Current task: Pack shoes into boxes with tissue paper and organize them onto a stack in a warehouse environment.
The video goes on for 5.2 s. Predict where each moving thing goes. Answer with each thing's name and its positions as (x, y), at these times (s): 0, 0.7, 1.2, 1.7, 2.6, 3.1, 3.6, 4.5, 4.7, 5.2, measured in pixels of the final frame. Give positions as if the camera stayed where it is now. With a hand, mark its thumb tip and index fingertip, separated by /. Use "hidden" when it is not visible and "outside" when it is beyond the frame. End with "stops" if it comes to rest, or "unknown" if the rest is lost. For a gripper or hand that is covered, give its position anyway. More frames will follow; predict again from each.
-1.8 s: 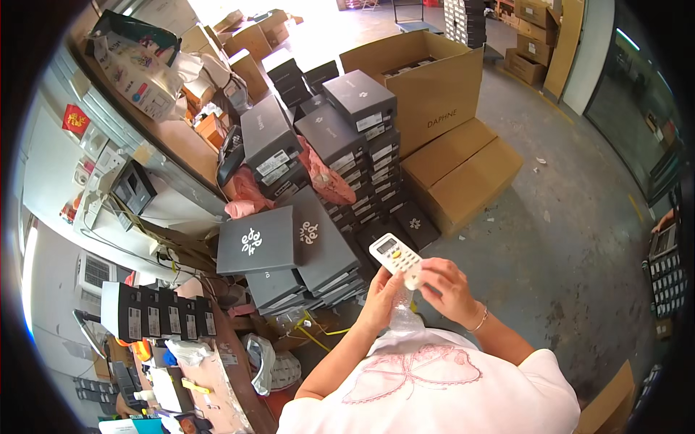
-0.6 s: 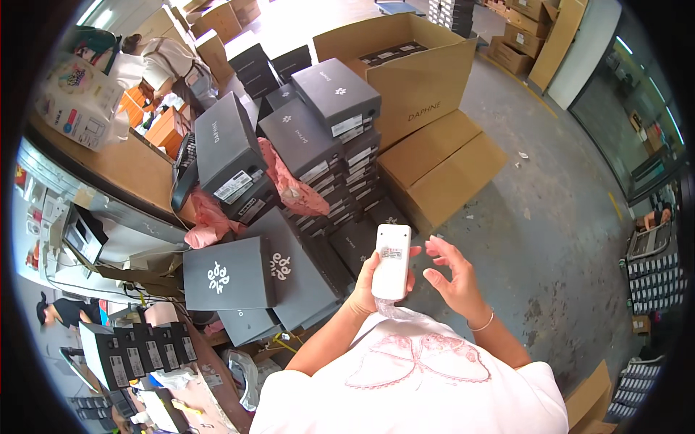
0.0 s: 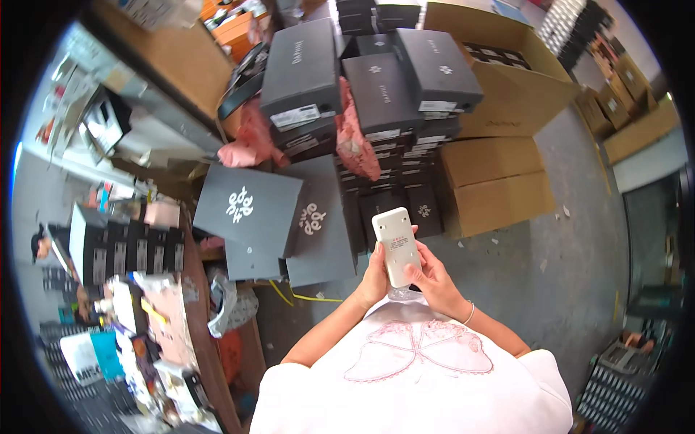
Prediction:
white remote control: (397, 247) (385, 314) (344, 336) (289, 375) (183, 327) (161, 314) stops
clear bubble wrap sleeve: (403, 295) (413, 338) (391, 338) (350, 360) (239, 393) (192, 359) (174, 338) (176, 358) (175, 359) (179, 367)
white plastic mailer bag: (152, 279) (152, 279) (152, 279) (152, 279) (152, 279) (154, 278) (135, 314) (133, 340) (136, 344) (152, 353)
left hand: (374, 237)/(413, 229) (355, 295)/(395, 278) (343, 309)/(366, 284) (295, 358)/(304, 328) (222, 384)/(224, 377) (180, 348)/(185, 343) (154, 323)/(159, 319) (157, 344)/(163, 337) (164, 350)/(161, 342) (163, 359)/(164, 350)
right hand: (406, 268)/(405, 239) (402, 319)/(393, 283) (371, 321)/(363, 283) (313, 355)/(298, 333) (191, 318)/(193, 317) (185, 280)/(185, 266) (171, 314)/(171, 310) (141, 319)/(142, 316) (141, 331)/(137, 324) (134, 347)/(126, 330)

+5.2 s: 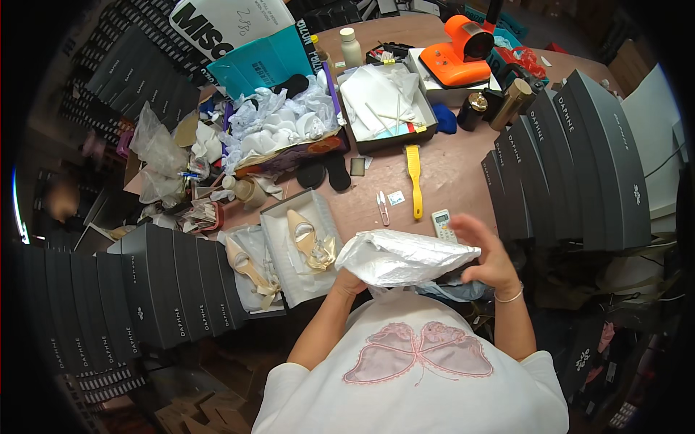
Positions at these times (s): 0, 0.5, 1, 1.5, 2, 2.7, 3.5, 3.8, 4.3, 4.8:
clear bubble wrap sleeve: (382, 293) (380, 292) (386, 303) (381, 293) (383, 273) (378, 281) (391, 278) (388, 274) (387, 270) (373, 268)
white plastic mailer bag: (404, 257) (411, 265) (416, 275) (412, 267) (385, 220) (385, 231) stops
small blue battery pack: hidden hidden hidden hidden (465, 244) (444, 235) (450, 235) (445, 236) (437, 237) (447, 236)
left hand: (373, 250)/(382, 239) (382, 269)/(388, 263) (392, 281)/(394, 280) (384, 260)/(389, 260) (359, 231)/(369, 233) (364, 250)/(370, 251) (372, 263)/(368, 247) (373, 259)/(367, 242) (375, 256)/(372, 240) (354, 241)/(356, 228)
right hand: (459, 279)/(459, 220) (421, 282)/(423, 279) (407, 284)/(403, 269) (417, 268)/(415, 254) (469, 249)/(463, 241) (441, 239)/(446, 235) (444, 238)/(453, 232) (439, 240)/(451, 232) (433, 243)/(449, 230) (441, 239)/(447, 235)

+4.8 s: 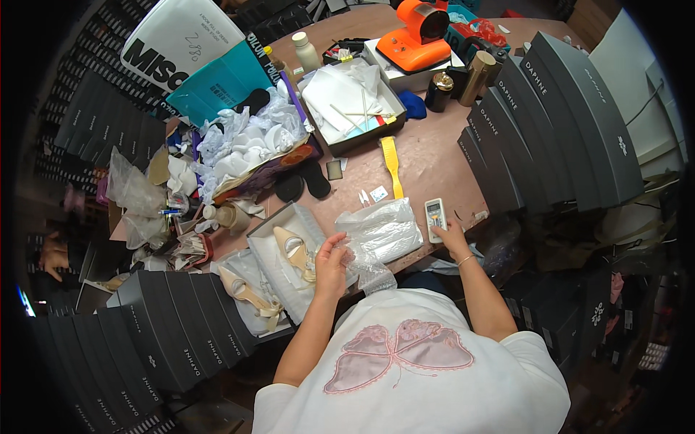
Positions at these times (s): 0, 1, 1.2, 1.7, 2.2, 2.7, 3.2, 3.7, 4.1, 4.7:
white remote control: (435, 220) (392, 237) (391, 255) (342, 350) (339, 363) (367, 368) (362, 365) (361, 364) (362, 356) (349, 363)
clear bubble wrap sleeve: (369, 270) (367, 276) (353, 298) (315, 349) (324, 355) (324, 346) (331, 356) (332, 357) (329, 349) (306, 350)
small blue battery pack: (438, 222) (401, 234) (402, 245) (357, 334) (356, 344) (376, 350) (370, 343) (370, 344) (381, 326) (383, 340)
left hand: (344, 246)/(344, 233) (362, 273)/(363, 260) (333, 292)/(332, 277) (298, 349)/(311, 326) (314, 357)/(319, 342) (315, 355)/(327, 331) (327, 365)/(332, 338) (353, 358)/(348, 338) (348, 349)/(353, 331) (337, 356)/(345, 332)
right hand: (432, 227)/(437, 222) (401, 243)/(389, 236) (403, 256)/(388, 247) (359, 345)/(345, 332) (356, 357)/(346, 343) (380, 362)/(373, 352) (376, 355)/(368, 349) (374, 356)/(357, 325) (378, 337)/(372, 325) (379, 358)/(367, 336)

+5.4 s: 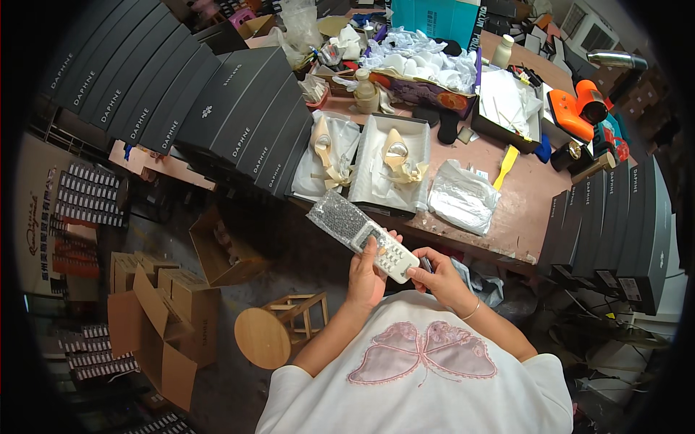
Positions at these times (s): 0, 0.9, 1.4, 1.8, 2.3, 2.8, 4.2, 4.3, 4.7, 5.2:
white remote control: (387, 252) (398, 251) (396, 244) (402, 245) (401, 245) (391, 259) (382, 251) (374, 257) (370, 268) (394, 256)
clear bubble wrap sleeve: (344, 222) (364, 233) (383, 213) (395, 222) (394, 230) (381, 252) (380, 250) (372, 256) (370, 268) (390, 262)
left hand: (370, 238)/(383, 230) (410, 278)/(410, 272) (405, 268)/(401, 248) (403, 266)/(404, 252) (393, 273)/(393, 270) (394, 285)/(391, 281) (388, 276)/(388, 276) (389, 278)/(388, 278) (394, 284)/(391, 283) (357, 247)/(395, 258)
right hand: (409, 271)/(409, 261) (430, 261)/(415, 255) (411, 278)/(416, 270) (413, 276)/(415, 256) (417, 268)/(421, 266) (408, 271)/(411, 263) (403, 277)/(407, 269) (402, 280)/(405, 273) (395, 275)/(399, 268) (397, 269)/(397, 261)

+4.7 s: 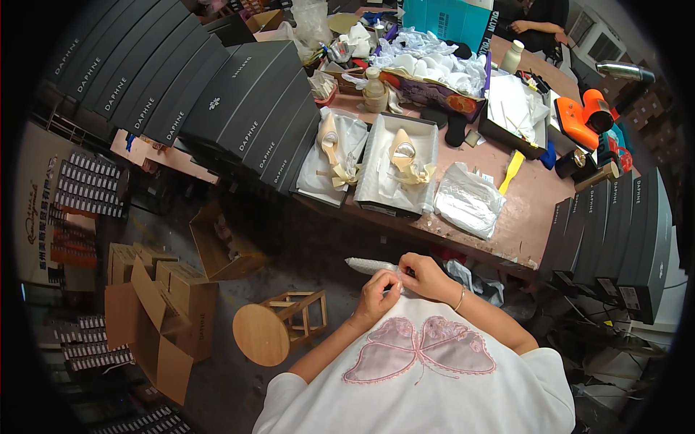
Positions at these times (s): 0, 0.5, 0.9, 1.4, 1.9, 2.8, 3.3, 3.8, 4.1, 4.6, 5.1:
white remote control: (375, 268) (400, 257) (392, 230) (401, 220) (401, 230) (416, 235) (454, 224) (469, 233) (487, 232) (495, 270) (449, 357)
clear bubble wrap sleeve: (375, 268) (396, 262) (396, 240) (406, 230) (404, 238) (421, 241) (461, 233) (469, 237) (486, 237) (489, 276) (443, 360)
white plastic mailer bag: (469, 200) (469, 200) (469, 200) (469, 200) (469, 200) (469, 200) (469, 200) (469, 200) (469, 200) (483, 215) (497, 341)
small blue battery pack: hidden hidden (443, 274) (436, 258) (419, 267) (438, 271) (473, 258) (474, 263) (475, 265) (468, 300) (424, 371)
left hand: (398, 285)/(395, 283) (362, 246)/(399, 258) (387, 232)/(404, 226) (397, 227)/(411, 216) (408, 242)/(413, 227) (435, 268)/(427, 236) (470, 258)/(463, 232) (476, 265)/(472, 239) (476, 234)/(480, 219) (479, 196)/(478, 194) (470, 331)/(485, 334)
right hand: (400, 275)/(404, 269) (402, 269)/(403, 262) (443, 267)/(437, 256) (445, 260)/(446, 252) (429, 264)/(436, 256) (454, 273)/(450, 263) (486, 265)/(489, 259) (477, 258)/(473, 245) (486, 251)/(483, 240) (488, 287)/(488, 272) (449, 363)/(451, 355)

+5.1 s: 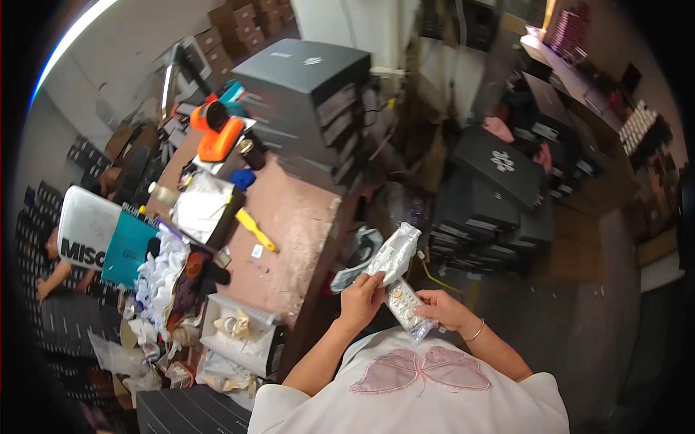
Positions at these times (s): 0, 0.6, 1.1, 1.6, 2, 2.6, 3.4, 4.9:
white remote control: (406, 306) (524, 335) hidden hidden hidden hidden hidden hidden
clear bubble wrap sleeve: (409, 311) (522, 342) (543, 309) hidden hidden hidden hidden hidden
white plastic mailer bag: (392, 255) (544, 306) (569, 272) (578, 242) (573, 225) (574, 222) (574, 235) (578, 215)
small blue battery pack: (421, 330) (515, 363) hidden hidden hidden hidden hidden hidden
left hand: (378, 289)/(380, 275) (528, 308)/(537, 301) (570, 292)/(578, 289) (584, 263)/(589, 257) (590, 241)/(590, 236) (585, 246)/(588, 237) (567, 217)/(562, 212) (592, 235)/(590, 250)
right hand: (412, 306)/(406, 303) (531, 346)/(525, 339) (559, 298)/(557, 296) (582, 254)/(576, 248) (570, 246)/(567, 241) (577, 218)/(565, 212) (582, 227)/(571, 220) (585, 202)/(574, 199)

